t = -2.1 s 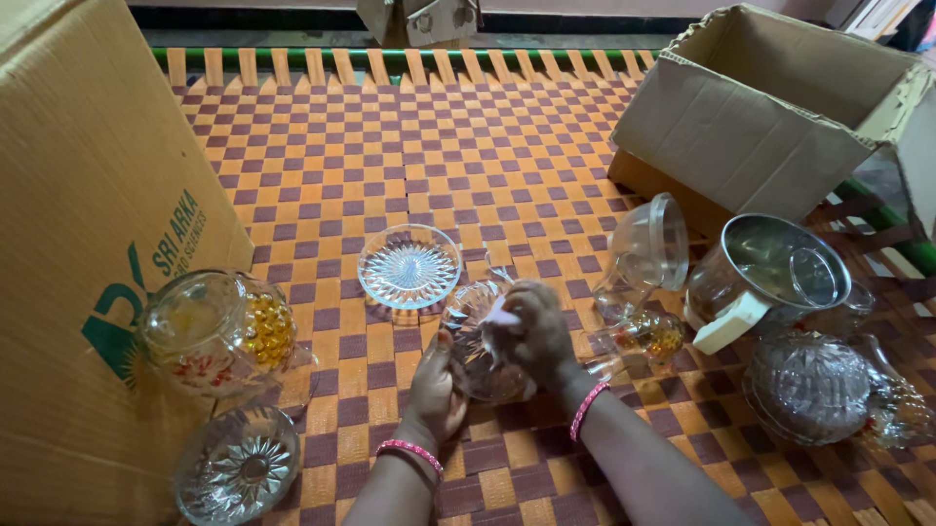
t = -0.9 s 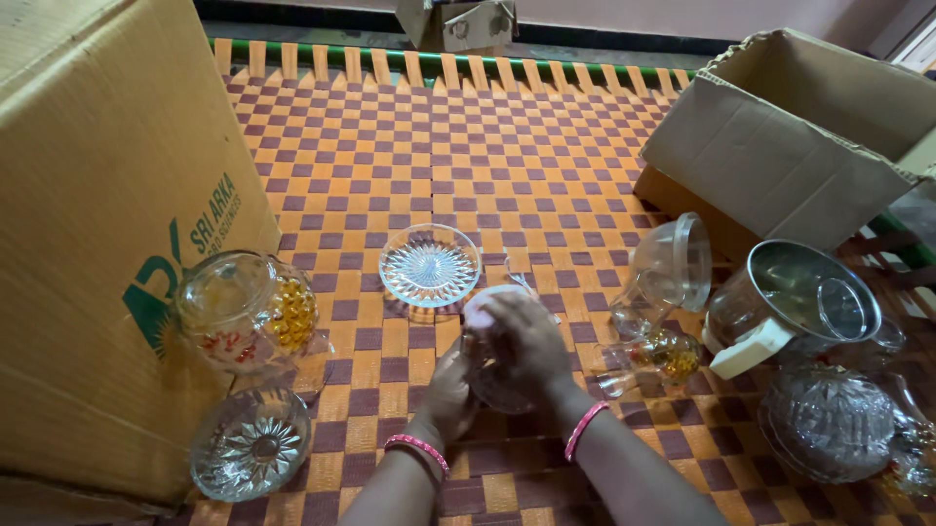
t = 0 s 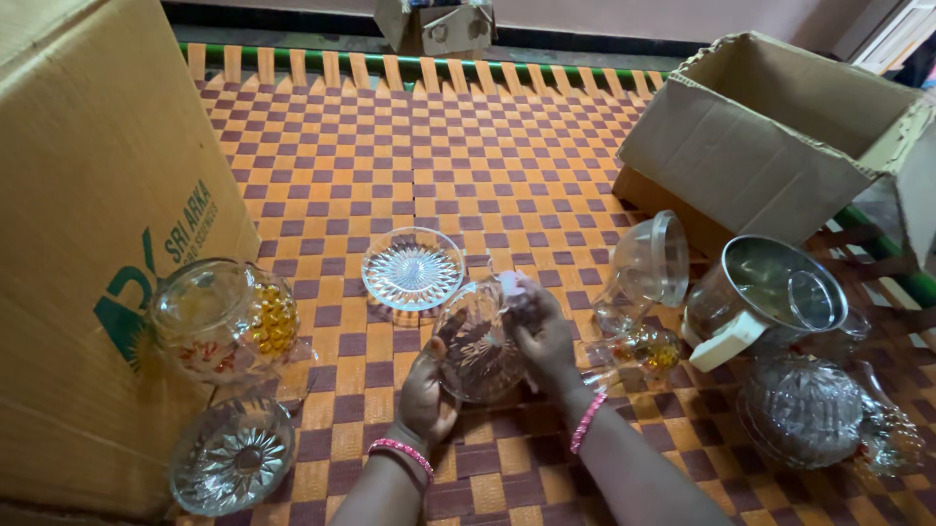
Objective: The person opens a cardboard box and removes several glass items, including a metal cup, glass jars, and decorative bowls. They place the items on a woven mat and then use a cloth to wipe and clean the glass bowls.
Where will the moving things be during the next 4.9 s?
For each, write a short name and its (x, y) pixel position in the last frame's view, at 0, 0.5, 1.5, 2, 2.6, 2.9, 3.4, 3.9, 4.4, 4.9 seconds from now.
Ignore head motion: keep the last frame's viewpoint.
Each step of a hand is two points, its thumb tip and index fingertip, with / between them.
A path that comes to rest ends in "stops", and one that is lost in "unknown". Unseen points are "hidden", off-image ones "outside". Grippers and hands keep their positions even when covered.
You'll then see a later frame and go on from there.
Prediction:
clear cut-glass plate: (481, 343) (466, 327) (492, 346) (478, 353) (480, 343) (480, 350) (478, 346) (488, 342) (484, 359) (482, 345)
pale pink cloth: (515, 289) (477, 372) (470, 345) (493, 305) (468, 376) (481, 346) (450, 338) (449, 354) (488, 310) (450, 352)
left hand: (432, 335)/(467, 316) (385, 328)/(452, 308) (417, 334)/(472, 329) (422, 334)/(466, 323) (420, 332)/(460, 319) (431, 328)/(467, 314) (413, 331)/(460, 322) (414, 331)/(469, 328) (432, 337)/(465, 321) (410, 340)/(471, 339)
right hand: (504, 313)/(523, 275) (475, 382)/(478, 362) (450, 400)/(449, 359) (466, 353)/(466, 325) (483, 399)/(471, 361) (500, 337)/(499, 299) (453, 377)/(444, 335) (457, 399)/(439, 363) (476, 352)/(478, 306) (456, 406)/(439, 356)

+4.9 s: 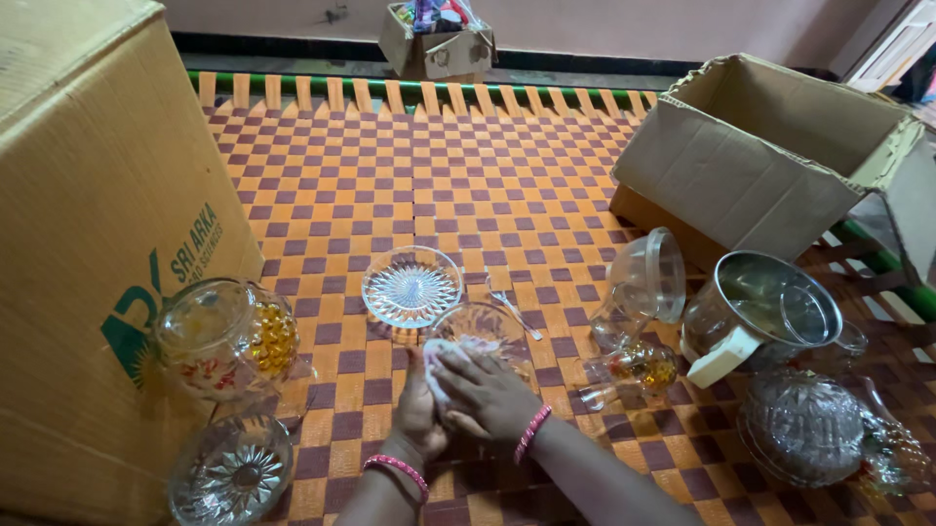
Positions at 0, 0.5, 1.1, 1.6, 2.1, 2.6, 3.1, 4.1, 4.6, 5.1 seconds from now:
clear cut-glass plate: (478, 352) (460, 353) (487, 294) (548, 271) (543, 261) stops
pale pink cloth: (448, 361) (488, 336) (518, 314) (535, 282) (503, 328) (495, 328) (466, 345) (470, 359) (468, 359) (466, 351)
small clear spoon: (512, 308) (512, 308) (512, 308) (512, 308) (478, 306) (437, 355) (450, 363) (457, 374) stops
left hand: (408, 349)/(467, 348) (402, 346)/(442, 332) (386, 351)/(430, 328) (398, 353)/(436, 330) (441, 353)/(445, 331) (444, 355)/(455, 335) (466, 369)/(473, 344) (461, 373)/(470, 352) stops
right hand: (453, 414)/(436, 365) (500, 395)/(481, 343) (503, 322)/(504, 311) (523, 310)/(527, 286) (501, 344)/(509, 323) (498, 343)/(497, 325) (473, 372)/(460, 337) (471, 383)/(459, 357) (470, 392)/(460, 359) (473, 398)/(460, 355)

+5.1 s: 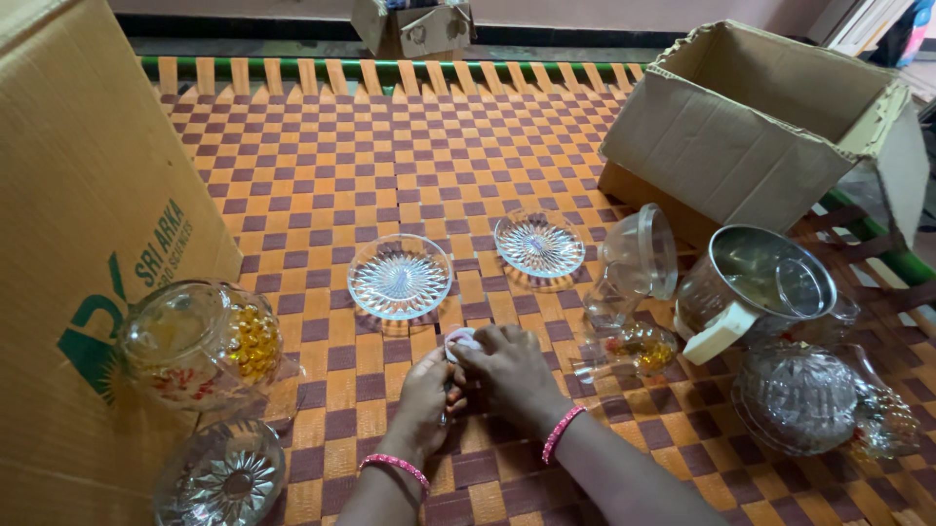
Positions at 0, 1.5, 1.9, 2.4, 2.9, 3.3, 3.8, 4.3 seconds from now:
pale pink cloth: (461, 343) (467, 328) (471, 319) (489, 318) (460, 338) (458, 342) (486, 347) (487, 392)
small clear spoon: (446, 394) (456, 373) (464, 366) (461, 370) (456, 385) (457, 385) (470, 355) (461, 349)
left hand: (451, 360)/(464, 348) (461, 355)/(466, 341) (465, 359)/(470, 347) (464, 357)/(457, 335) (461, 359)/(456, 334) (461, 358)/(456, 333) (467, 365)/(449, 330) (441, 338)/(466, 335)
right hand: (470, 391)/(454, 348) (474, 366)/(456, 340) (481, 356)/(465, 323) (495, 343)/(485, 319) (467, 376)/(456, 342) (467, 374)/(450, 348) (478, 341)/(472, 325) (460, 363)/(452, 363)

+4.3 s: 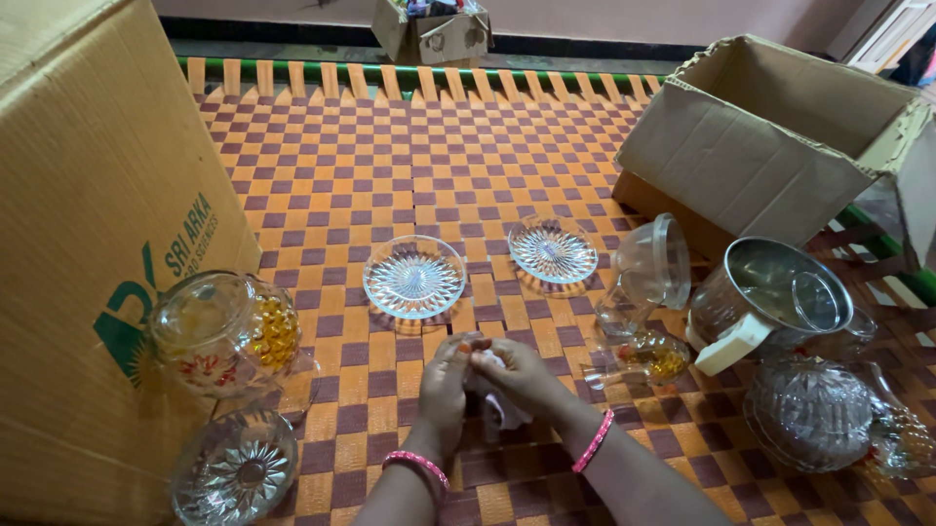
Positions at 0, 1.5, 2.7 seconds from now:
pale pink cloth: (499, 394) (534, 314) (491, 275)
small clear spoon: (474, 351) (550, 264) hidden
left hand: (455, 339)/(480, 337) (414, 340)/(416, 324) (405, 344)/(411, 324)
right hand: (473, 364)/(465, 364) (555, 283)/(529, 289) (510, 267)/(494, 271)

